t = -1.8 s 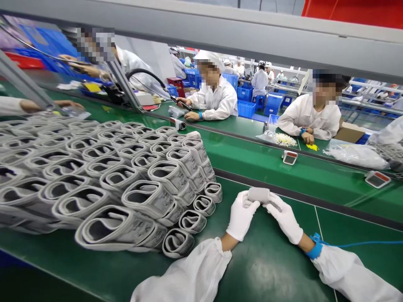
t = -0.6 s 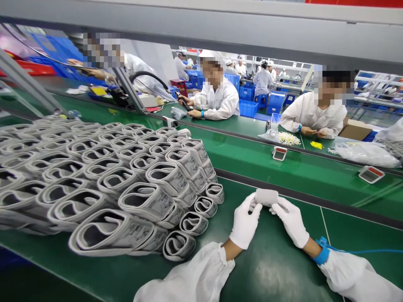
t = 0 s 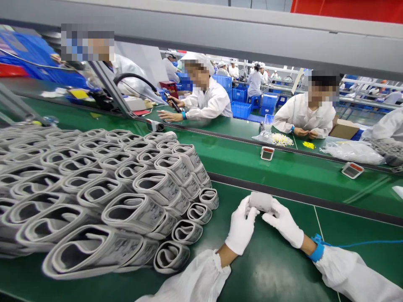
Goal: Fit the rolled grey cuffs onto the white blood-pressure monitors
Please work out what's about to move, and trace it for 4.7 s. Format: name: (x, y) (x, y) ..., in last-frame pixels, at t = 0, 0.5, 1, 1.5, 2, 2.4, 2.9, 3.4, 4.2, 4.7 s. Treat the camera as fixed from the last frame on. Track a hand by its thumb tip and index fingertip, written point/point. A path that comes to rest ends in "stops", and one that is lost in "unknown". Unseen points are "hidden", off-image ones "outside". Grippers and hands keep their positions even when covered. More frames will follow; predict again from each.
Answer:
rolled grey cuff: (261, 201) (262, 197) (263, 196) (258, 196) (257, 195) (262, 199) (269, 202) (366, 181) (340, 171) (319, 170)
white blood-pressure monitor: (399, 192) (399, 192) (399, 192) (399, 192) (399, 192) (399, 192) (399, 192) (363, 184) (332, 177) (315, 177)
left hand: (255, 206)/(255, 194) (257, 206)/(255, 195) (258, 204)/(252, 194) (261, 204)/(250, 191) (259, 204)/(251, 195) (260, 206)/(257, 201) (263, 207)/(261, 209) (272, 207)/(272, 204) (313, 188)/(303, 170) (304, 188)/(299, 178)
right hand: (263, 212)/(259, 197) (265, 206)/(261, 197) (267, 202)/(266, 197) (265, 202)/(264, 200) (266, 205)/(264, 203) (264, 215)/(271, 184) (273, 219)/(261, 190) (350, 180)/(366, 177) (331, 168)/(331, 171) (313, 166)/(311, 168)

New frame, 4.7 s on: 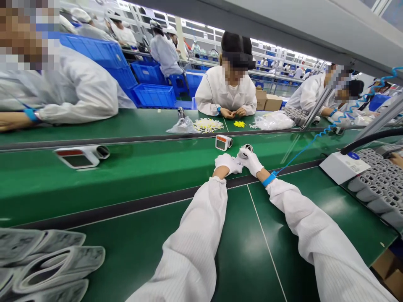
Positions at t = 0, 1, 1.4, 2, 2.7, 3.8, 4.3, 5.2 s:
rolled grey cuff: (247, 150) hidden hidden outside outside outside outside (64, 297)
white blood-pressure monitor: (237, 163) hidden hidden hidden hidden outside outside outside
left hand: (240, 173)/(233, 165) (154, 235)/(133, 199) (105, 246)/(165, 223) (127, 256)/(178, 232) (192, 260)/(169, 219) (169, 253)/(174, 245) (166, 244)/(177, 238) (171, 237)/(157, 211)
right hand: (240, 149)/(240, 150) (203, 181)/(193, 171) (182, 254)/(188, 198) (180, 267)/(179, 216) (179, 265)/(179, 222) (184, 255)/(179, 243) (187, 252)/(181, 242) (176, 230)/(174, 195)

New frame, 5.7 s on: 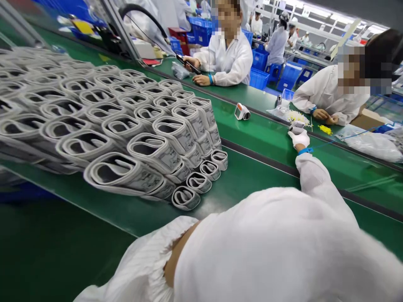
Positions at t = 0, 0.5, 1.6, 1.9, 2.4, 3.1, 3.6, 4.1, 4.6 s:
rolled grey cuff: (300, 147) (319, 123) stops
white blood-pressure monitor: (297, 142) (321, 117) stops

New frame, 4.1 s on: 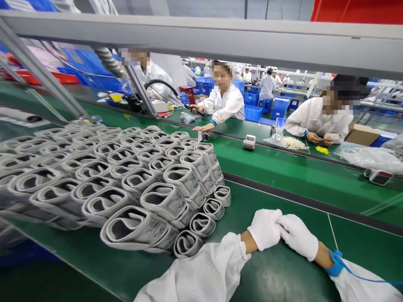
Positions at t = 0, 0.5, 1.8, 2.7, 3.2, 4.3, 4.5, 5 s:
left hand: (278, 226)/(277, 225) (280, 216)/(284, 217) (280, 217)/(281, 220) (278, 218)/(279, 220) (276, 221)/(279, 221) stops
right hand: (277, 224)/(278, 232) (281, 215)/(279, 217) (290, 216)/(286, 219) (289, 217)/(283, 217) (290, 221)/(286, 218) (288, 227)/(284, 221) (290, 228)/(285, 222) (287, 225)/(284, 220)

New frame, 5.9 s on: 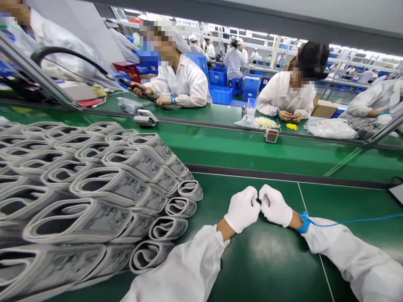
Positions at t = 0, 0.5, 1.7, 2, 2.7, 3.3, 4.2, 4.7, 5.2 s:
left hand: (251, 202)/(255, 201) (252, 204)/(254, 207) (250, 203)/(249, 207) (249, 205)/(248, 210) (252, 205)/(250, 207) (252, 201)/(251, 203) (257, 199)/(258, 197) (259, 196)/(261, 197) (259, 196)/(258, 201)
right hand: (267, 204)/(263, 201) (267, 209)/(265, 206) (261, 206)/(255, 201) (260, 206)/(256, 201) (261, 207)/(254, 200) (258, 202)/(253, 194) (261, 196)/(258, 194) (262, 192)/(262, 199) (262, 194)/(265, 200)

